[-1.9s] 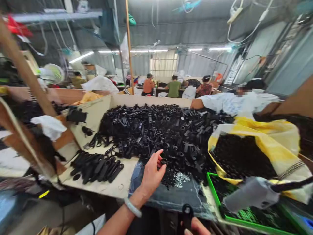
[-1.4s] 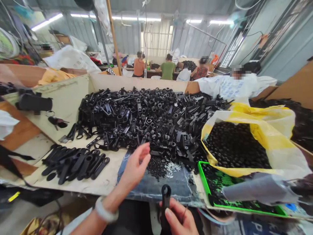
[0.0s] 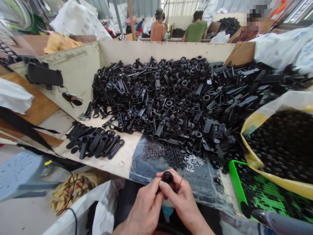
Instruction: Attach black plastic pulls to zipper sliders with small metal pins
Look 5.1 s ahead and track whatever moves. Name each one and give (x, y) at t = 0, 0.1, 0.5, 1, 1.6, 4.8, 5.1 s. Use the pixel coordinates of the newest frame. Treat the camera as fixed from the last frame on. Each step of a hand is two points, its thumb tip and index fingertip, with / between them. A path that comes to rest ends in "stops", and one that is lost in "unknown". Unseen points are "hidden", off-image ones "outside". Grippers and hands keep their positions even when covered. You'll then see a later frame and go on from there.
black plastic pull with ring end: (167, 183) (164, 181) (153, 172) (115, 151) (117, 147) hidden (118, 148)
thin metal pick tool: (181, 181) (177, 177) (190, 182) hidden hidden hidden hidden
left hand: (166, 189)/(172, 190) (167, 185)/(172, 183) (149, 166)/(158, 164) (117, 155)/(119, 147) (114, 149)/(117, 140) unknown
right hand: (160, 182)/(157, 179) (158, 179)/(155, 175) (174, 175)/(167, 169) (175, 159)/(171, 159) (168, 136)/(168, 135) unknown

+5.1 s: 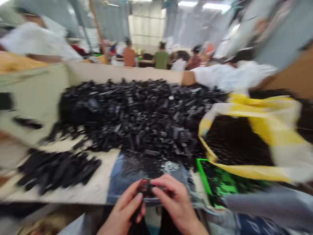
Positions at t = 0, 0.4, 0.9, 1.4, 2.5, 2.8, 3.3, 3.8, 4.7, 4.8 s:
black plastic pull with ring end: (143, 193) (138, 198) (140, 198) (139, 204) (137, 206) (136, 202) (134, 205) (136, 212) (140, 178) (138, 179)
thin metal pick tool: hidden (165, 191) (164, 192) hidden hidden (165, 190) (158, 189) (157, 195) hidden hidden
left hand: (141, 195)/(143, 185) (141, 197)/(146, 192) (143, 196)/(149, 192) (144, 200)/(148, 195) (139, 209)/(144, 204) (140, 206)/(142, 202) (143, 203)/(146, 200) (145, 213)/(150, 209) (136, 181)/(138, 182) (135, 181)/(137, 184)
right hand: (149, 190)/(146, 187) (145, 192)/(143, 193) (147, 191)/(144, 192) (147, 199)/(145, 198) (145, 198)/(138, 194) (147, 193)/(140, 187) (140, 196)/(134, 191) (140, 205)/(131, 198) (156, 181)/(154, 186) (155, 182)/(152, 187)

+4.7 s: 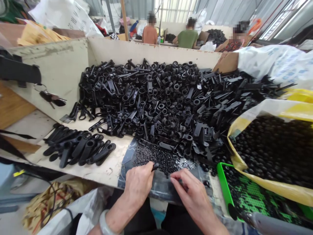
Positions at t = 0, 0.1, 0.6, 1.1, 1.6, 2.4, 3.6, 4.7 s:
black plastic pull with ring end: (154, 168) (152, 168) (141, 186) (140, 189) (140, 187) (145, 189) (148, 192) (142, 185)
left hand: (150, 169)/(152, 171) (149, 170)/(150, 173) (153, 184)/(152, 190) (151, 186)/(152, 194) (151, 185)/(151, 196) (156, 188)/(154, 192) (152, 214)/(158, 205) (147, 183)/(152, 179)
right hand: (173, 176)/(170, 180) (172, 177)/(168, 180) (162, 180)/(161, 184) (157, 188)/(155, 190) (156, 188)/(154, 190) (159, 194)/(156, 192) (157, 193)/(152, 196) (175, 186)/(170, 182)

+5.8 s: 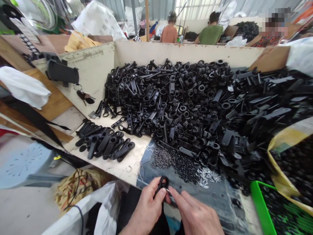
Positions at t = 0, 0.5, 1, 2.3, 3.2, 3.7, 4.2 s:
black plastic pull with ring end: (162, 186) (162, 185) (147, 174) (162, 180) (170, 191) (147, 175) (107, 141)
thin metal pick tool: hidden hidden (230, 140) (181, 183) (180, 186) (178, 161) (177, 146)
right hand: (189, 205)/(170, 189) (179, 208)/(170, 196) (234, 146)/(226, 147) (167, 186)/(165, 182) (168, 191)/(167, 196) (153, 183)/(153, 174) (175, 149)/(175, 149)

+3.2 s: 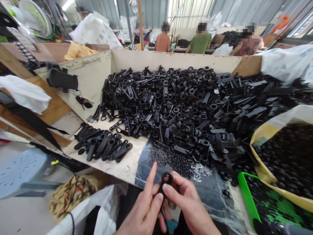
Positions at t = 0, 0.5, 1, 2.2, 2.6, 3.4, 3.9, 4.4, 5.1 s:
black plastic pull with ring end: (165, 185) (144, 172) (106, 143) hidden hidden hidden hidden hidden hidden
black plastic pull with ring end: hidden hidden hidden (150, 185) (158, 187) (158, 196) (164, 204) (158, 192) (156, 194)
thin metal pick tool: (174, 180) (172, 158) (171, 145) (179, 147) (179, 178) hidden hidden (177, 179) hidden
left hand: (163, 192)/(154, 165) (143, 176)/(143, 165) (110, 145)/(110, 137) (153, 170)/(159, 172) (168, 189)/(168, 182) (166, 201)/(172, 193) (171, 206)/(179, 198) (163, 200)/(164, 182) (164, 197)/(157, 185)
right hand: (163, 184)/(163, 190) (150, 179)/(150, 172) (170, 148)/(170, 148) (173, 146)/(172, 141) (168, 179)/(163, 179) (172, 190)/(162, 189) (174, 200)/(170, 180) (165, 188)/(162, 178) (161, 189)/(157, 180)

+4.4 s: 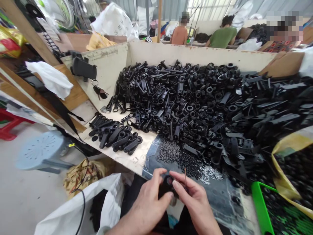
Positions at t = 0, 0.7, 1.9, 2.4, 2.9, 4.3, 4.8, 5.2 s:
black plastic pull with ring end: (165, 186) (163, 187) (161, 167) (152, 167) (158, 173) (165, 181) stops
thin metal pick tool: (185, 176) hidden (198, 169) (179, 165) (185, 173) hidden hidden hidden
left hand: (169, 193)/(171, 177) (172, 191)/(163, 179) (158, 169)/(162, 169) (162, 164)/(159, 170) (171, 172)/(166, 179) (179, 190)/(175, 181) (173, 192)/(173, 186) (168, 189)/(172, 189)
right hand: (173, 182)/(169, 173) (168, 183)/(164, 174) (189, 171)/(184, 171) (182, 163)/(180, 168) (173, 173)/(171, 176) unknown

